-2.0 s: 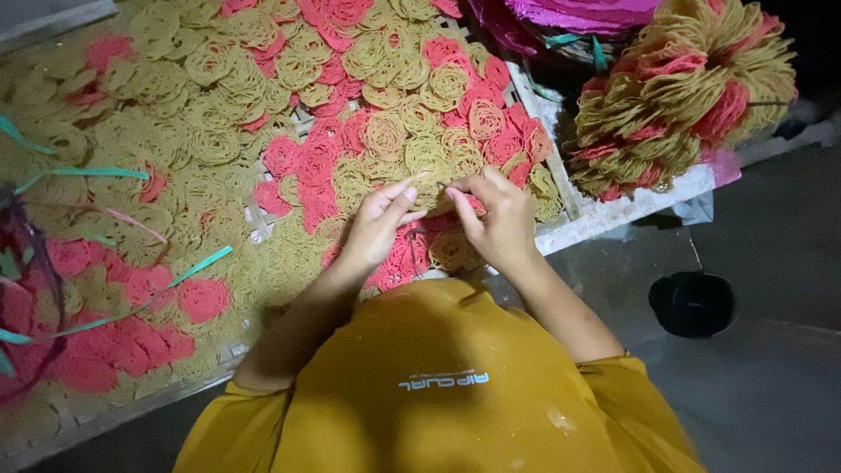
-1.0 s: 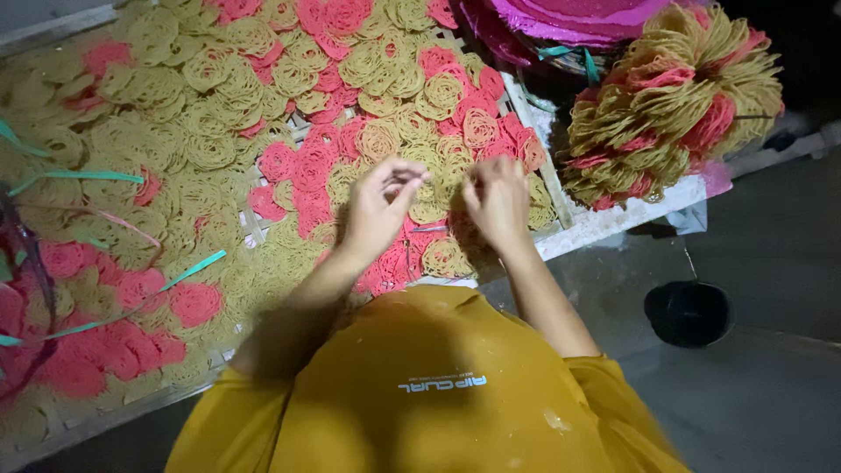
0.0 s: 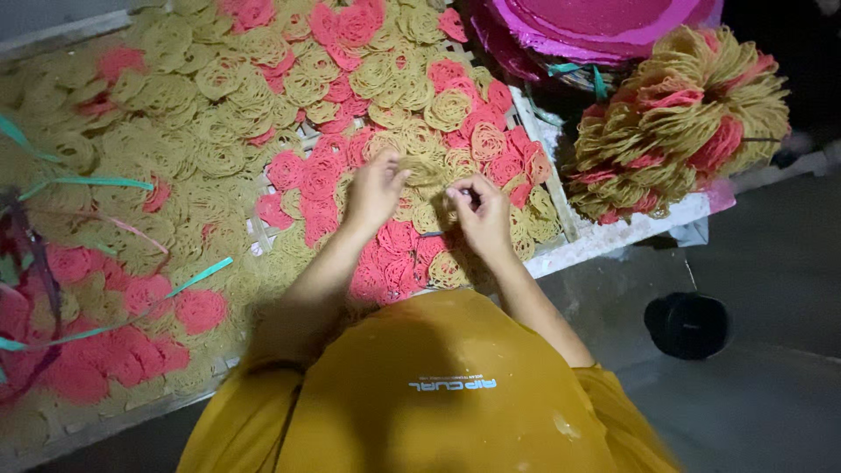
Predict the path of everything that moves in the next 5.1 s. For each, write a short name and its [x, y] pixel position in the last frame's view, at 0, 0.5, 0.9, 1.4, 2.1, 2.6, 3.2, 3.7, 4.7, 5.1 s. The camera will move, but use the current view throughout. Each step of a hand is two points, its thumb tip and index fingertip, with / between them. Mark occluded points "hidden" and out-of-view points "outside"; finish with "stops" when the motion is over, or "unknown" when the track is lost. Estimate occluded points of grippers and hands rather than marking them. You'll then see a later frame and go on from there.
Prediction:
dark string with threaded crackers: [449, 213] [435, 218] [432, 224] [429, 225] [447, 202] [432, 206] [401, 217] [417, 214] [410, 214] [398, 222]
tan noodle cracker: [422, 172] [414, 180] [420, 180] [420, 191] hidden hidden hidden hidden hidden hidden
pale orange noodle cracker: [386, 145] [386, 145] [386, 145] [386, 145] [386, 145] [351, 152] [374, 173] [415, 163] hidden hidden
left hand: [415, 168]/[410, 162] [406, 177]/[402, 173] [413, 194]/[408, 185] [417, 192]/[426, 184] [441, 171]/[444, 165] [358, 165]/[341, 126] [368, 163]/[379, 147] [407, 172]/[414, 156] [379, 171]/[374, 135] [377, 192]/[381, 169]
right hand: [451, 189]/[452, 189] [431, 191]/[433, 190] [430, 193]/[433, 195] [432, 194]/[436, 195] [470, 180]/[485, 156] [438, 170]/[437, 172] [396, 183]/[402, 184] [427, 179]/[429, 170] [421, 188]/[423, 185] [409, 189]/[416, 187]

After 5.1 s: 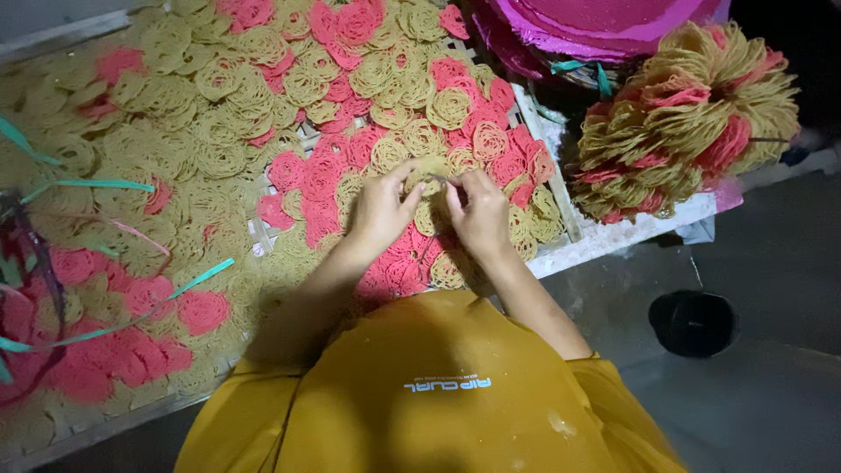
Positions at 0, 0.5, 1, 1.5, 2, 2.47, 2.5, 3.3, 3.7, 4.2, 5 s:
dark string with threaded crackers: [439, 215] [461, 210] [467, 206] [459, 205] [451, 204] [454, 209] [453, 210] [431, 228] [434, 231] [441, 219] [442, 223]
tan noodle cracker: hidden hidden hidden hidden hidden [423, 139] [423, 140] [418, 178] [425, 188] hidden hidden
left hand: [420, 189]/[422, 168] [466, 184]/[470, 160] [477, 167]/[484, 167] [435, 166]/[445, 149] [443, 154]/[442, 150] [427, 139]/[435, 122] [422, 139]/[429, 123] [409, 175]/[419, 158] [405, 188]/[421, 174] [425, 177]/[435, 166] [401, 178]/[398, 169]
right hand: [449, 186]/[455, 184] [475, 188]/[477, 187] [490, 184]/[492, 173] [484, 169]/[486, 158] [464, 173]/[464, 157] [479, 170]/[478, 166] [479, 172]/[479, 166] [433, 187]/[435, 183] [435, 189]/[446, 174] [468, 218]/[459, 207] [450, 185]/[446, 174]

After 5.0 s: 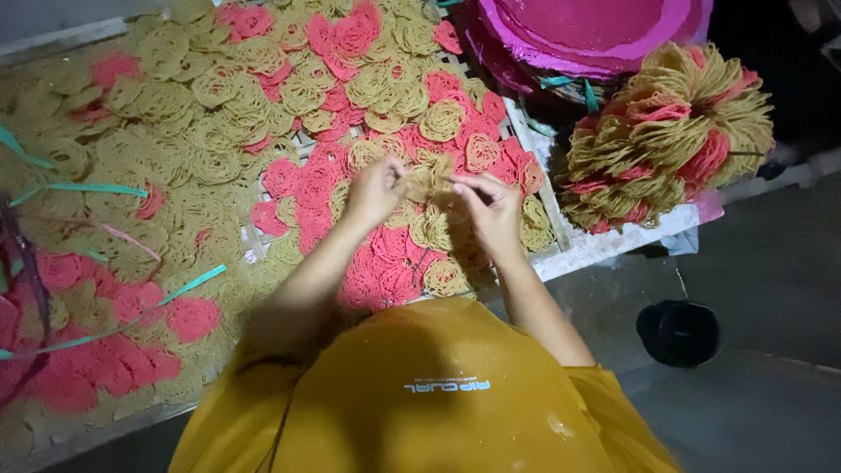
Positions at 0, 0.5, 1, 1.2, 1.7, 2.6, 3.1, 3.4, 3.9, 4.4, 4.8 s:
dark string with threaded crackers: [449, 221] [426, 222] [425, 223] [425, 224] [424, 230] [446, 232] [439, 224] [432, 225] [416, 228] [428, 218] [437, 225]
tan noodle cracker: hidden hidden hidden hidden hidden hidden [378, 185] [360, 167] [391, 185] hidden hidden
left hand: [409, 180]/[405, 172] [402, 173]/[399, 153] [400, 181]/[403, 164] [400, 183]/[402, 164] [414, 192]/[417, 179] [447, 193]/[452, 186] [366, 207]/[374, 167] [347, 167]/[350, 166] [380, 182]/[378, 176] [418, 185]/[429, 179] [380, 177]/[369, 129]
right hand: [456, 185]/[453, 175] [426, 188]/[431, 184] [427, 188]/[435, 185] [426, 188]/[435, 186] [426, 194]/[436, 193] [457, 203]/[462, 187] [455, 188]/[457, 185] [428, 193]/[430, 191] [405, 194]/[410, 192] [444, 193]/[445, 176] [463, 196]/[450, 183]

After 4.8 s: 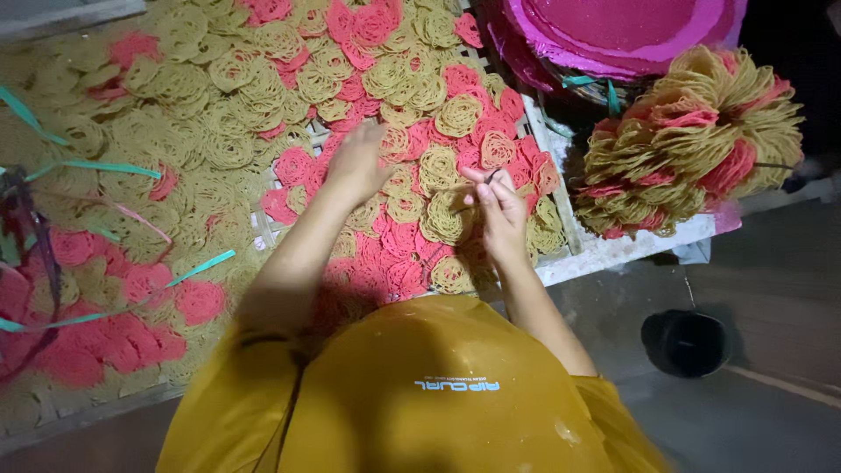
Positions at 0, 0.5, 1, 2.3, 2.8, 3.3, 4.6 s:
dark string with threaded crackers: [451, 215] [435, 221] [433, 226] [440, 232] [440, 234] [459, 236] [441, 228]
tan noodle cracker: [369, 145] [392, 174] [423, 187] [425, 184] [440, 201] hidden hidden
left hand: [395, 164]/[386, 115] [380, 157]/[403, 147] [415, 181]/[434, 169] [415, 191]/[419, 167] [425, 202]/[440, 189] [469, 208]/[482, 198] [403, 186]/[418, 158]
right hand: [478, 188]/[466, 173] [437, 197]/[437, 198] [436, 198]/[442, 198] [454, 204]/[454, 201] [448, 208]/[450, 209] [487, 207]/[478, 197] [450, 206]/[453, 203]

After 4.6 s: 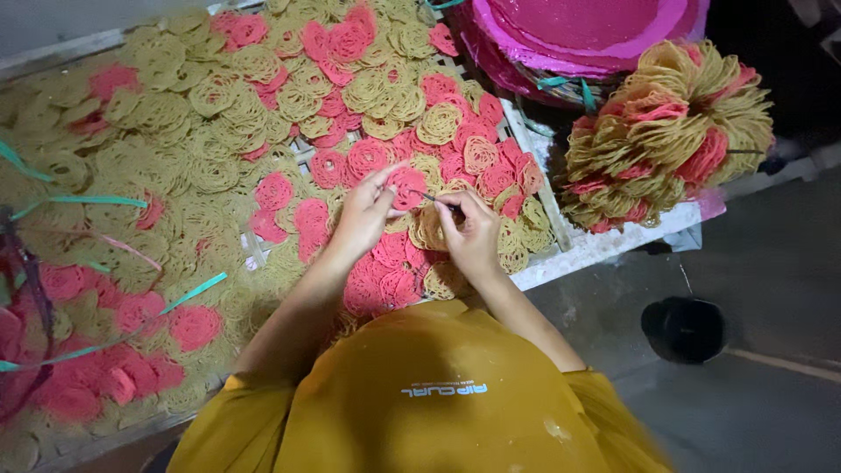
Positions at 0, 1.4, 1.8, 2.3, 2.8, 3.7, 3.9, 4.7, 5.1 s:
dark string with threaded crackers: [432, 226] [444, 230] [445, 235] [443, 237] [436, 237] [442, 231] [434, 231] [416, 230] [417, 233]
pink noodle cracker: [406, 188] [442, 229] [442, 235] [442, 237] hidden hidden hidden hidden hidden
pink noodle cracker: [368, 159] [368, 159] [377, 158] [414, 191] [428, 207] [441, 232] [432, 231] hidden hidden
pale orange noodle cracker: hidden hidden hidden [377, 160] [377, 160] [374, 153] [364, 148] [391, 187] [399, 197]
left hand: [393, 189]/[406, 161] [424, 197]/[444, 176] [378, 172]/[362, 157] [410, 197]/[411, 172] [413, 208]/[432, 193] [378, 174]/[379, 138] [357, 154]/[368, 146] [375, 188]/[385, 175] [383, 193]/[392, 182]
right hand: [440, 205]/[442, 201] [465, 214]/[462, 215] [468, 218]/[466, 215] [447, 212]/[446, 211] [441, 211]/[442, 210] [467, 209]/[462, 207] [448, 206]/[443, 200] [416, 198]/[418, 197] [415, 205]/[424, 208]

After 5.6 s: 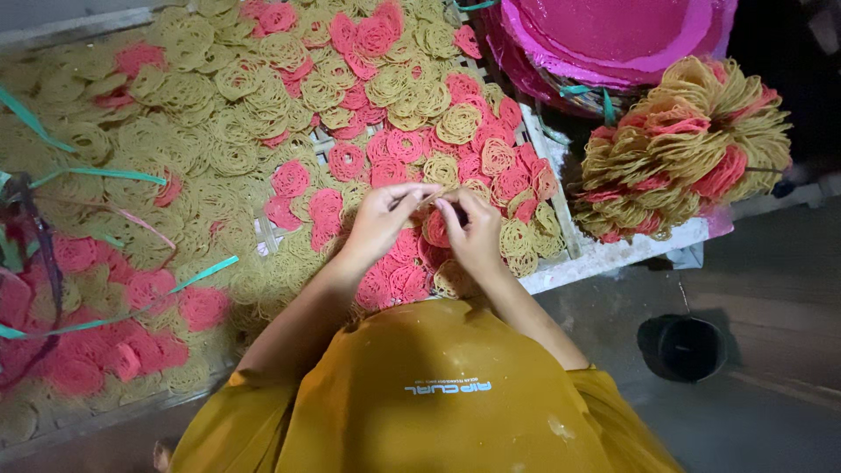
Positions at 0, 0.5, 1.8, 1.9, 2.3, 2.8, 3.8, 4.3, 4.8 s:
dark string with threaded crackers: [438, 229] [451, 217] [439, 218] [440, 218] [454, 216] [452, 214] [428, 226] [419, 223] [413, 222]
pale orange noodle cracker: [431, 201] [450, 217] [439, 218] [439, 218] hidden hidden hidden hidden hidden
tan noodle cracker: hidden hidden [434, 173] [448, 178] [453, 216] [451, 214] hidden hidden hidden
pale orange noodle cracker: hidden hidden [410, 115] [410, 115] [410, 115] [405, 118] [437, 189] hidden hidden
left hand: [419, 199]/[434, 192] [461, 134]/[466, 110] [427, 180]/[443, 163] [434, 179]/[449, 164] [463, 153]/[476, 118] [399, 121]/[405, 103] [430, 181]/[441, 174] [411, 189]/[406, 186] [402, 177]/[404, 178]
right hand: [440, 200]/[444, 201] [472, 195]/[462, 195] [442, 185]/[443, 184] [451, 187]/[451, 182] [475, 188]/[467, 189] [458, 183]/[456, 186] [446, 195]/[445, 192] [425, 190]/[428, 180] [421, 208]/[426, 191]

